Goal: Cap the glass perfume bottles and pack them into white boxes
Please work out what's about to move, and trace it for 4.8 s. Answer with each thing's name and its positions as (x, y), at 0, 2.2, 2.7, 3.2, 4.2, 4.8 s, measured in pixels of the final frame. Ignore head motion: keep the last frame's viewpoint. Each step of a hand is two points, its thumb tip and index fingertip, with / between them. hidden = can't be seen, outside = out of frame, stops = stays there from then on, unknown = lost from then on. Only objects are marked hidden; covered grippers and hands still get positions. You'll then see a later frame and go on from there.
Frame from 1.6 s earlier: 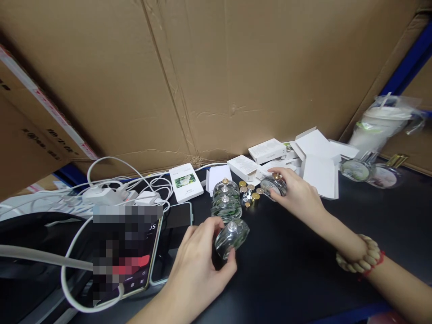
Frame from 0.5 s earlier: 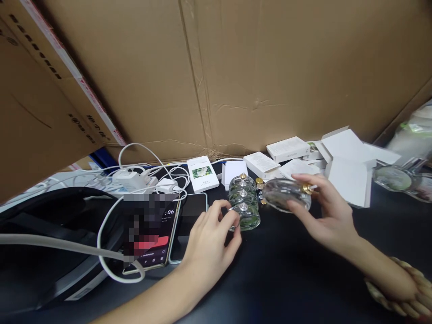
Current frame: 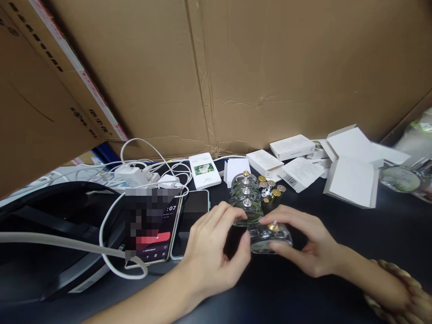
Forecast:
clear glass perfume bottle with gold nozzle: (269, 238) (249, 226) stops
pink-tinted glass perfume bottle: (428, 192) outside (396, 184) (316, 178) (278, 212) (287, 218)
gold bottle cap: hidden outside outside (350, 162) (288, 198) (299, 204)
left hand: (243, 230)/(247, 225) (270, 274)/(255, 286) (269, 273)/(251, 285) (266, 267)/(250, 284) (265, 266)/(245, 280) (266, 268)/(260, 273)
right hand: (272, 242)/(263, 225) outside unknown

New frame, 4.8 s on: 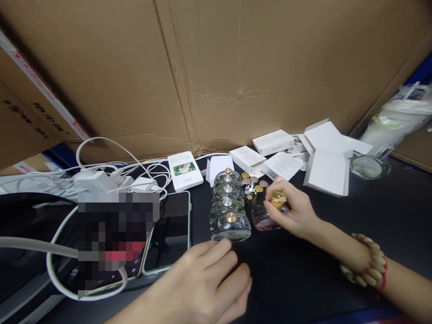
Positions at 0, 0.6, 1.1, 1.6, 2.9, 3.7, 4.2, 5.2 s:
pink-tinted glass perfume bottle: (268, 214) (258, 265) (250, 258) (246, 251) (258, 251) (252, 257) (258, 251) (258, 250)
gold bottle cap: (278, 199) (278, 243) (273, 237) (263, 234) (273, 194) stops
left hand: (247, 272)/(242, 277) (255, 295)/(270, 283) (245, 283)/(258, 279) (243, 279)/(251, 274) (243, 279)/(258, 279) (244, 282)/(258, 278) (245, 277)/(260, 278) (242, 276)/(259, 276)
right hand: (266, 200)/(269, 204) (258, 251)/(266, 245) (260, 252)/(255, 240) (250, 251)/(249, 231) (268, 199)/(266, 188) (260, 255)/(254, 248) (253, 205)/(251, 204) (256, 201)/(248, 200)

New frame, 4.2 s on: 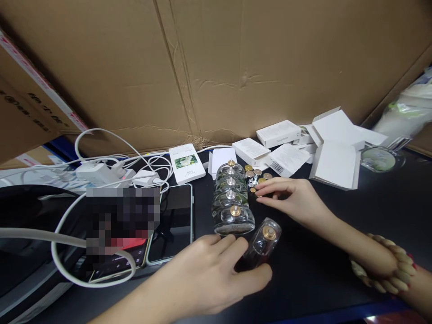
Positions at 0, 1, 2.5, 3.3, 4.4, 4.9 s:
pink-tinted glass perfume bottle: (262, 244) (261, 244) (269, 202) (267, 198) stops
left hand: (248, 270)/(264, 271) (245, 269)/(263, 268) (245, 267)/(251, 259) (251, 266)/(255, 257) (245, 272)/(247, 263) (244, 268)/(236, 267)
right hand: (257, 199)/(254, 197) (260, 194)/(252, 193) (272, 207)/(274, 198) (331, 139)/(332, 128) unknown

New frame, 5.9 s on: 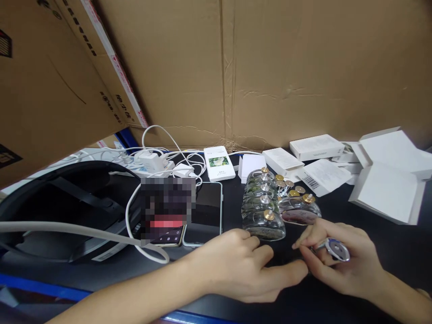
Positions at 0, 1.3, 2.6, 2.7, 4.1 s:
green-tinted glass perfume bottle: (312, 254) (294, 264) (286, 265) (285, 264) (282, 258)
silver bottle cap: (335, 249) (327, 247) (333, 249) (333, 251) (325, 245)
left hand: (280, 278)/(295, 264) (288, 278)/(302, 280) (267, 286)/(298, 288) (265, 283)/(294, 287) (267, 276)/(294, 280)
right hand: (299, 242)/(310, 254) (314, 246)/(299, 244) (303, 247)/(318, 251) (301, 247)/(320, 247) (298, 239)/(346, 262)

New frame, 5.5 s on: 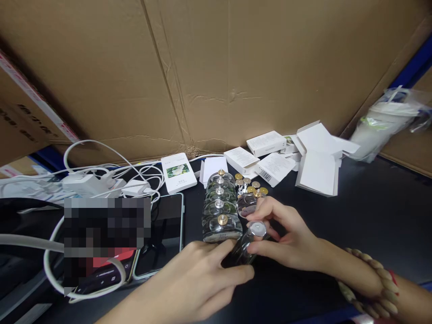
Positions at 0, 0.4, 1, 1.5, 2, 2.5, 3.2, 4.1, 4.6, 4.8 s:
green-tinted glass perfume bottle: (240, 252) (240, 254) (240, 252) (241, 253) (242, 252) (248, 246) stops
silver bottle cap: (257, 230) (256, 233) (258, 230) (258, 230) (267, 228) (272, 184) (280, 175) (277, 193) (279, 197) (279, 198)
right hand: (247, 253)/(253, 228) (253, 251)/(242, 230) (247, 251)/(241, 230) (255, 248)/(239, 230) (255, 256)/(249, 231) (261, 191)/(261, 182) (274, 169)/(277, 174) (264, 195)/(265, 195) (268, 204)/(265, 193) (269, 207)/(264, 194)

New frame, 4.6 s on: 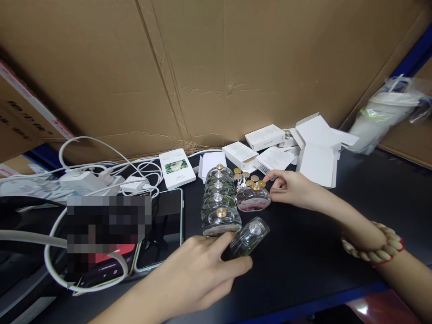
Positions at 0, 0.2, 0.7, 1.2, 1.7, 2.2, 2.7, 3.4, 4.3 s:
silver bottle cap: (277, 190) (277, 191) (278, 191) (278, 191) (279, 190) (279, 190) (278, 191) (273, 184) (270, 185)
right hand: (267, 197)/(264, 186) (268, 200)/(263, 188) (268, 200)/(262, 188) (271, 199)/(261, 185) (271, 199)/(262, 186) (274, 202)/(259, 186) (270, 201)/(260, 187) (271, 193)/(265, 183) (272, 207)/(265, 199)

